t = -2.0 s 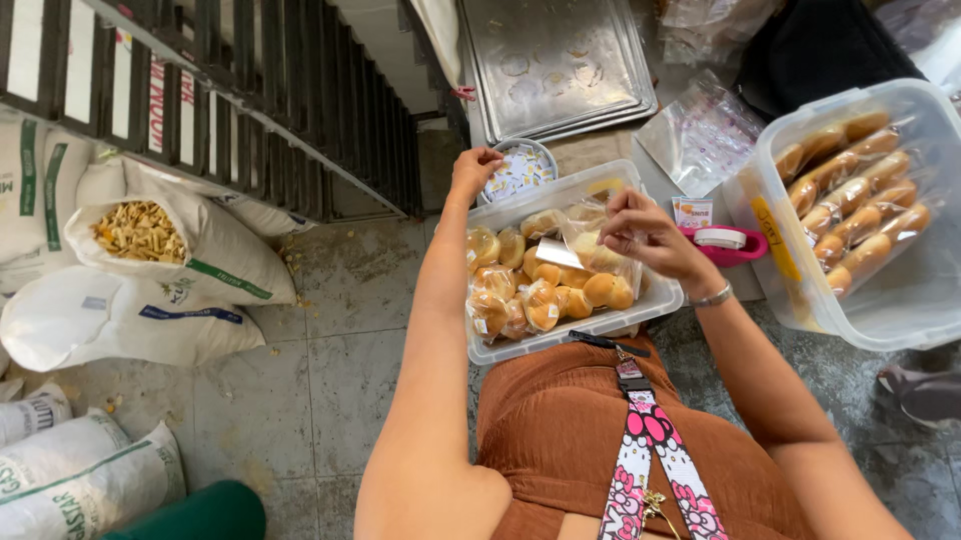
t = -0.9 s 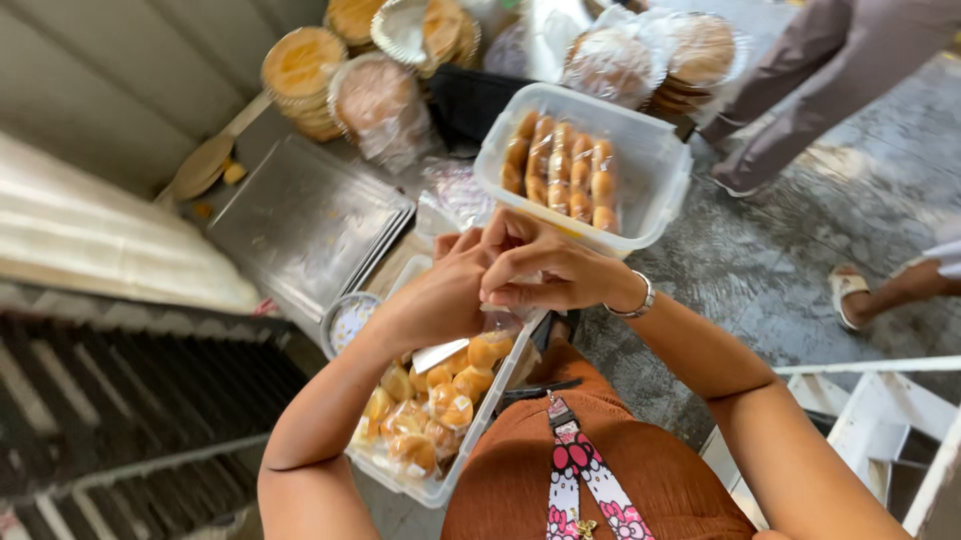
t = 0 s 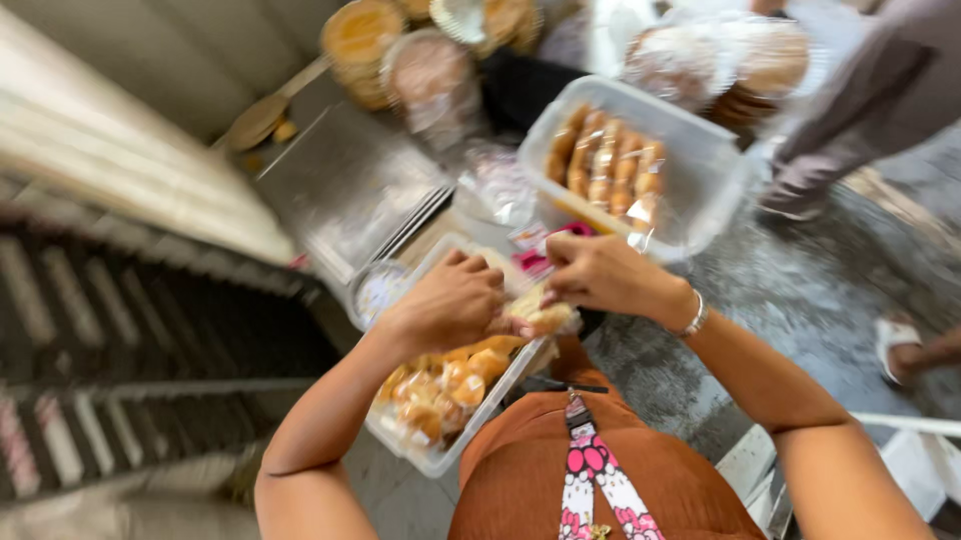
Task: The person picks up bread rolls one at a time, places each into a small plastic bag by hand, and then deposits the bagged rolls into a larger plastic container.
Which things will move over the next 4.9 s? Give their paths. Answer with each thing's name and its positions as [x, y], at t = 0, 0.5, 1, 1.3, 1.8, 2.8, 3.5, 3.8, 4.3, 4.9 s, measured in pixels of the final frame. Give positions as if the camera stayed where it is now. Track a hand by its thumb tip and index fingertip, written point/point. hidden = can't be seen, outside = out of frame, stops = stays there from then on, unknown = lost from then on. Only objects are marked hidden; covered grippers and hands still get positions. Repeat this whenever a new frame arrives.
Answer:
bread roll in a clear bag: [538, 314] [368, 339] [205, 440] [198, 532] [238, 427] [260, 424] [270, 381] [261, 372] [266, 379] [250, 415]
small white paper label: hidden hidden [442, 256] [416, 406] [381, 350] [425, 339] hidden hidden hidden hidden
left hand: [521, 340]/[485, 321] [403, 286]/[384, 289] [418, 339]/[410, 321] [388, 401]/[368, 387] [359, 311]/[340, 303] [395, 321]/[393, 297] [367, 288]/[354, 280] [349, 302]/[331, 289] [364, 302]/[365, 298] [382, 314]/[379, 310]
right hand: [547, 309]/[555, 289] [447, 285]/[455, 298] [371, 329]/[364, 331] [403, 320]/[406, 320] [379, 288]/[377, 255] [399, 285]/[377, 272] [382, 279]/[383, 280] [385, 274]/[391, 273] [390, 276]/[394, 283] [395, 309]/[385, 295]

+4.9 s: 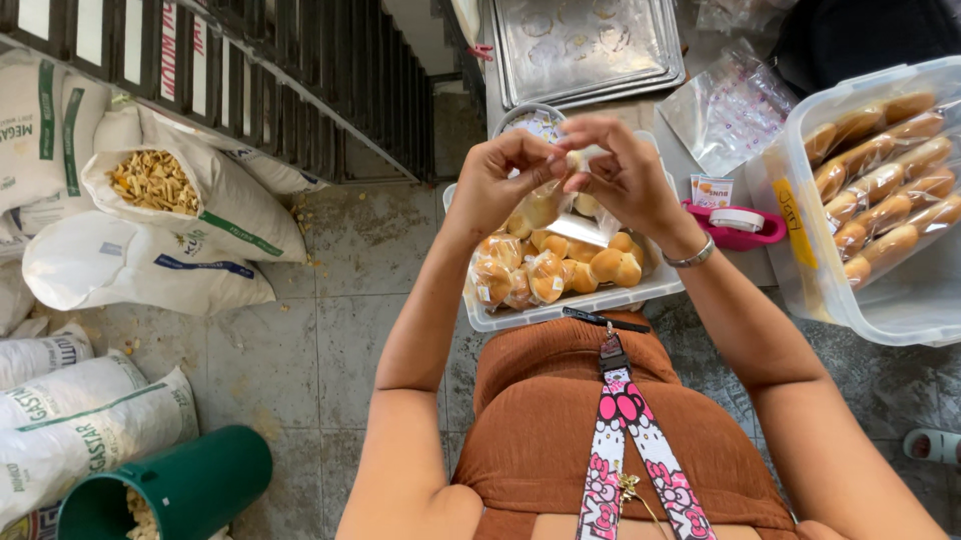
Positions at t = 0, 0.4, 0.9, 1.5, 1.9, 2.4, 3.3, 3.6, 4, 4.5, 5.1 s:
bread roll in a clear bag: [542, 201] [564, 213] [552, 217] [524, 206] [576, 199] [623, 211] [617, 226] stops
small clear plastic bag: [604, 222] [603, 231] [616, 224] [631, 216] [642, 210] [640, 179] [645, 159] [590, 172] [595, 204] [594, 217] [614, 227]
left hand: [558, 167]/[556, 160] [561, 184]/[572, 169] [566, 168]/[566, 152] [538, 145]/[533, 118] [562, 171]/[570, 166] [616, 189]/[613, 166] [535, 261]/[556, 233] [556, 178]/[554, 124] [586, 160]/[576, 155] [581, 161]/[570, 155] [613, 171]/[598, 155]
right hand: [572, 169]/[571, 148] [584, 165]/[583, 160] [592, 155]/[574, 143] [576, 139]/[568, 135] [630, 109]/[636, 104] [649, 121]/[655, 87] [669, 82]/[662, 71] [632, 131]/[636, 109] [618, 172]/[605, 143] [619, 168]/[601, 151] [632, 194]/[631, 179]

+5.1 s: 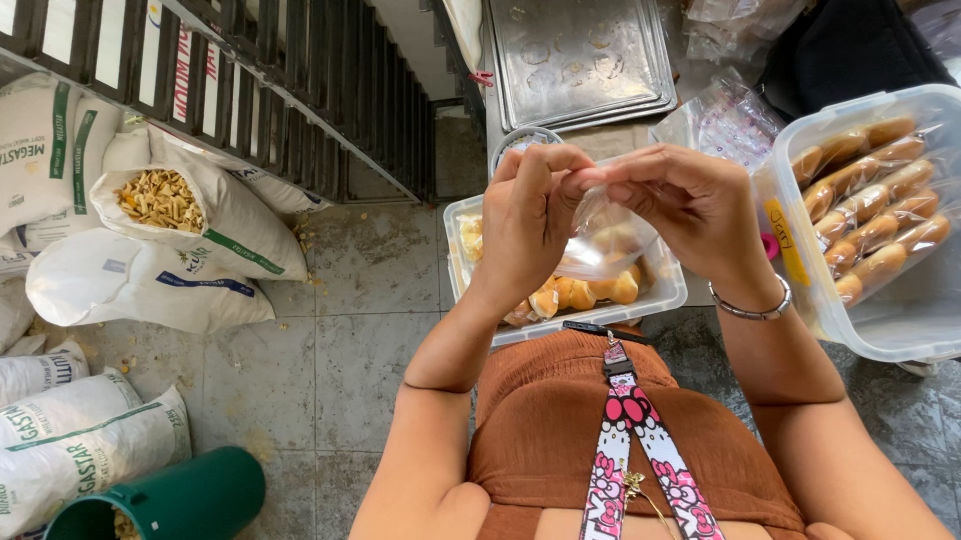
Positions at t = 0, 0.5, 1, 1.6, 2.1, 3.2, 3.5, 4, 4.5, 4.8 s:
small clear plastic bag: [605, 228] [597, 245] [601, 248] [601, 190] [596, 194] [558, 166] [565, 182] [586, 241] [555, 235] [558, 241]
round golden bread roll: hidden hidden hidden [550, 236] [516, 156] [556, 146] [571, 176] [588, 246] [556, 242] [561, 250]
left hand: [603, 175]/[588, 160] [619, 211]/[601, 191] [614, 244]/[604, 202] [570, 238]/[548, 209] [529, 186]/[507, 146] [556, 187]/[571, 114] [557, 207]/[560, 164] [549, 253]/[560, 234] [536, 172]/[533, 158] [532, 153]/[533, 147]
right hand: [622, 198]/[621, 184] [630, 183]/[649, 177] [643, 205]/[640, 192] [653, 171]/[651, 156] [647, 162]/[646, 157] [588, 199]/[585, 188] [600, 203]/[595, 192] [575, 212]/[571, 210] [576, 244]/[574, 239] [578, 248]/[577, 245]

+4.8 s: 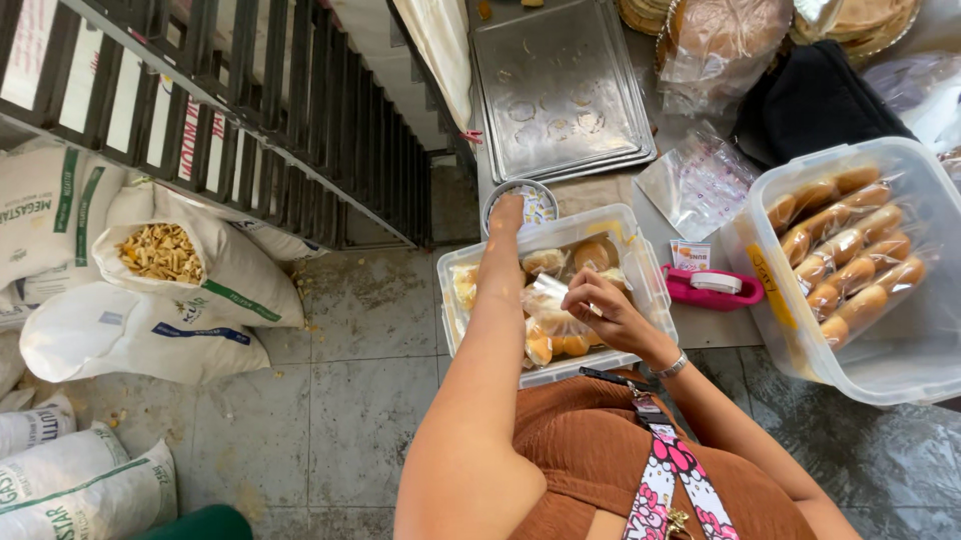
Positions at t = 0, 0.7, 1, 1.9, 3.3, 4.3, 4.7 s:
small clear plastic bag: [550, 305] [538, 311] [541, 310] [562, 276] [573, 279] [621, 253] [546, 326]
round golden bread roll: [553, 312] [543, 316] [544, 314] [562, 280] [573, 283] [624, 250] [546, 330]
left hand: [523, 210]/[524, 204] [528, 193]/[522, 191] [526, 198]/[524, 194] [527, 170]/[526, 167] [566, 288]/[575, 272] [587, 288]/[580, 274] [546, 324]/[545, 309]
right hand: [569, 311]/[568, 309] [555, 321]/[553, 318] [556, 319]/[553, 317] [580, 291]/[575, 284] [567, 274]/[567, 270] [572, 276]/[549, 261] [570, 291]/[586, 283]

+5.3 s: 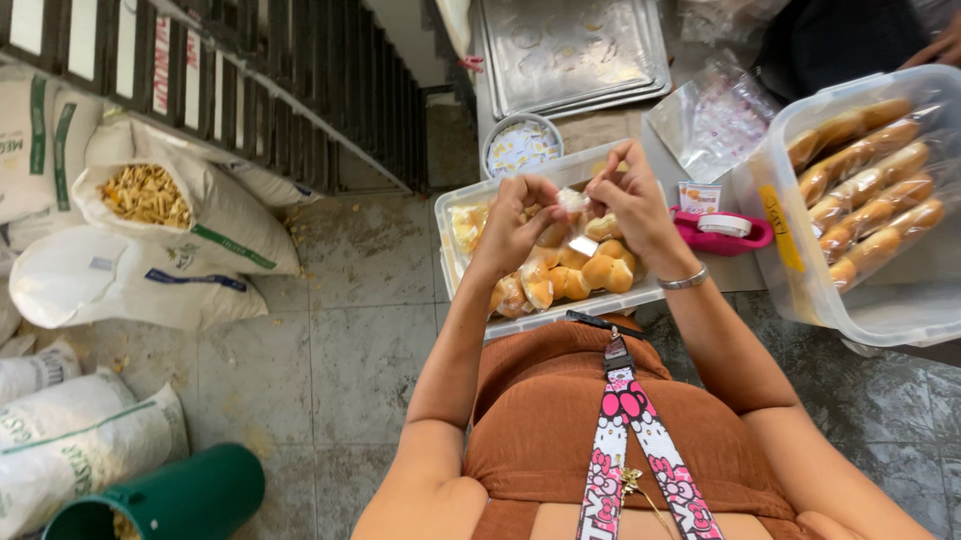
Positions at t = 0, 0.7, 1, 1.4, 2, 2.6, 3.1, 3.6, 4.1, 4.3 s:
small clear plastic bag: [559, 219] [560, 248] [578, 250] [561, 228] [554, 229] [553, 251] [571, 244] [548, 241] [537, 214] [552, 153]
round golden bread roll: [556, 225] [560, 252] [578, 255] [561, 236] [554, 233] [553, 257] [571, 249] [549, 246] [537, 218] [552, 151]
small white paper label: hidden hidden [590, 262] hidden hidden hidden hidden hidden [539, 222] hidden
left hand: [564, 214]/[558, 203] [556, 228]/[555, 221] [564, 243]/[577, 224] [558, 215]/[553, 196] [534, 202]/[523, 188] [560, 231]/[558, 230] [562, 246]/[558, 229] [550, 218]/[546, 213] [542, 190]/[538, 168] [544, 176]/[537, 165]
right hand: [593, 186]/[611, 171] [564, 228]/[556, 210] [582, 214]/[572, 205] [567, 221]/[569, 209] [574, 218]/[573, 218] [570, 218]/[568, 210] [581, 228]/[592, 219] [552, 206]/[552, 204] [543, 178]/[544, 172] [550, 176]/[558, 171]

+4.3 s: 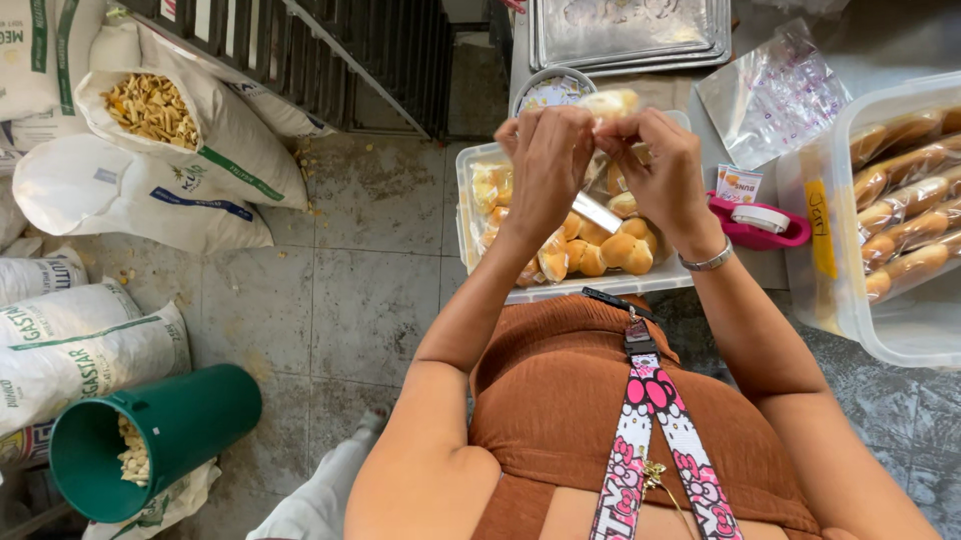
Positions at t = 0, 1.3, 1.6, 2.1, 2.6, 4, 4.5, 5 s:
small clear plastic bag: hidden [606, 188] [591, 185] [615, 169] [632, 146] [598, 176] [630, 182] [598, 179]
left hand: [594, 139]/[589, 126] [601, 202]/[586, 189] [589, 208]/[583, 156] [593, 132]/[589, 130] [648, 151]/[639, 148] [561, 129]/[558, 144] [580, 198]/[548, 173] [595, 129]/[580, 136]
right hand: [601, 140]/[612, 136] [626, 157]/[614, 162] [614, 178]/[613, 166] [693, 104]/[659, 113] [624, 94]/[625, 137] [620, 158]/[610, 150] [628, 160]/[624, 156] [618, 164]/[615, 150]

